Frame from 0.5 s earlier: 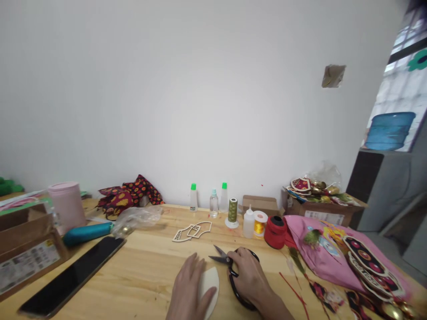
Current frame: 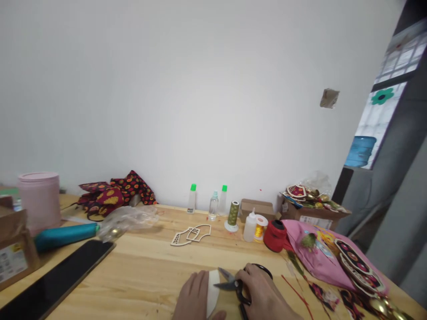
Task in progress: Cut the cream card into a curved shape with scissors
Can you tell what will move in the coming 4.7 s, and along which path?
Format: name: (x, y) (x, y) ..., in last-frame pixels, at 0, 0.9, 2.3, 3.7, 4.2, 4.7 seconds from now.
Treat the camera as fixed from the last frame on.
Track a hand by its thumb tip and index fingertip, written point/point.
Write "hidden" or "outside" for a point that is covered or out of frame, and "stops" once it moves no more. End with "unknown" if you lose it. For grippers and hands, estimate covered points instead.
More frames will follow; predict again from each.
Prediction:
black-handled scissors: (239, 286) (236, 284) (244, 265) (224, 250) (223, 263) (226, 265)
curved cream card: (212, 292) (211, 290) (209, 291) hidden (194, 259) (194, 260)
left hand: (218, 310)/(207, 274) (216, 301)/(207, 272) (213, 299)/(210, 276) unknown
right hand: (248, 299)/(237, 285) (242, 299)/(235, 290) (244, 270)/(237, 269) (227, 259)/(221, 247) (227, 268)/(221, 257) (228, 272)/(222, 260)

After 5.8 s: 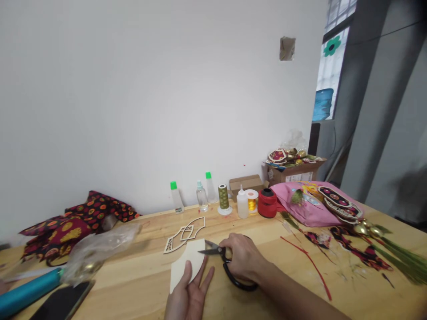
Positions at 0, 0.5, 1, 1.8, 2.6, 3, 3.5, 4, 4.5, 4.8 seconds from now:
black-handled scissors: (225, 254) (224, 254) (226, 244) (222, 251) (224, 249) (226, 243) (230, 238) (226, 241) stops

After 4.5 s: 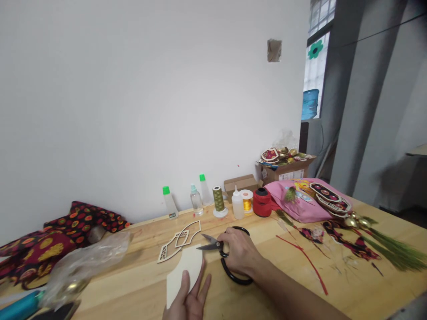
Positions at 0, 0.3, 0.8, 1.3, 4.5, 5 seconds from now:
black-handled scissors: (223, 249) (223, 247) (222, 252) (221, 252) (221, 250) (263, 230)
left hand: (191, 271)/(191, 254) (192, 271)/(191, 256) (190, 275)/(189, 261) (186, 278)/(186, 262) unknown
right hand: (225, 254)/(218, 244) (226, 254)/(219, 244) (226, 259)/(216, 248) (225, 260)/(215, 250) (219, 250)/(208, 248) (260, 231)/(251, 230)

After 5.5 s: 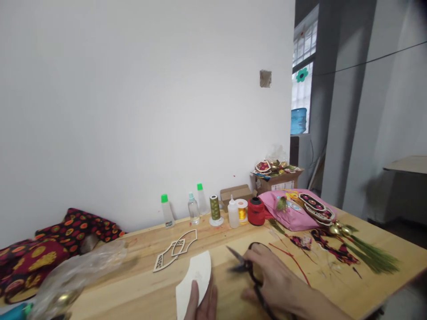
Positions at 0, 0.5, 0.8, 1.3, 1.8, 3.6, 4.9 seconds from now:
black-handled scissors: (251, 268) (229, 274) (232, 270) (230, 276) (228, 281) (233, 273) (234, 272)
right hand: (250, 292)/(246, 268) (232, 284)/(224, 276) (234, 280)/(226, 272) (232, 284)/(225, 277) (234, 281)/(226, 271) (237, 282)/(226, 271) (240, 284)/(225, 272)

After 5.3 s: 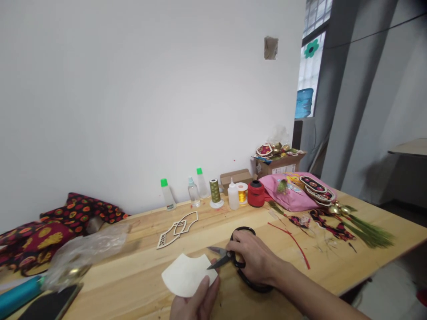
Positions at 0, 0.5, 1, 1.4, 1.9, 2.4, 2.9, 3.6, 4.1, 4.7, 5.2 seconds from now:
black-handled scissors: (233, 257) (242, 242) (235, 255) (244, 238) (232, 253) (240, 247) (241, 249) (235, 247) (226, 245) (234, 250) (235, 251)
curved cream card: (189, 276) (190, 275) (191, 274) (197, 275) (201, 270) (197, 265) (196, 269) (212, 270) (205, 263) (202, 275) (204, 281)
left hand: (207, 277)/(196, 256) (209, 276)/(199, 259) (209, 275)/(201, 257) (216, 279)/(211, 264) (220, 277)/(218, 272) (217, 271)/(214, 263) (218, 272)/(216, 265) (228, 277)/(225, 272) (195, 258)/(204, 246) (205, 270)/(198, 255) (212, 276)/(202, 260)
right hand: (240, 262)/(230, 258) (245, 248)/(235, 242) (242, 257)/(231, 251) (246, 246)/(236, 239) (221, 258)/(210, 247) (247, 252)/(234, 246) (244, 256)/(236, 250) (223, 251)/(217, 242) (218, 249)/(211, 238) (237, 252)/(230, 251) (239, 251)/(232, 250)

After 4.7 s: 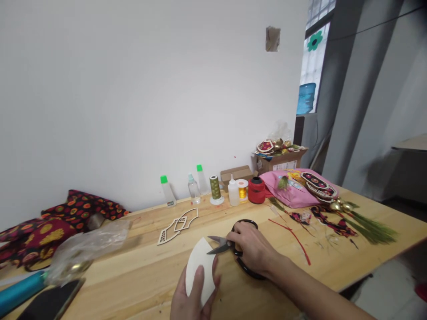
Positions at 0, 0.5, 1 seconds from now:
left hand: (205, 266)/(198, 251) (212, 272)/(202, 256) (210, 272)/(202, 256)

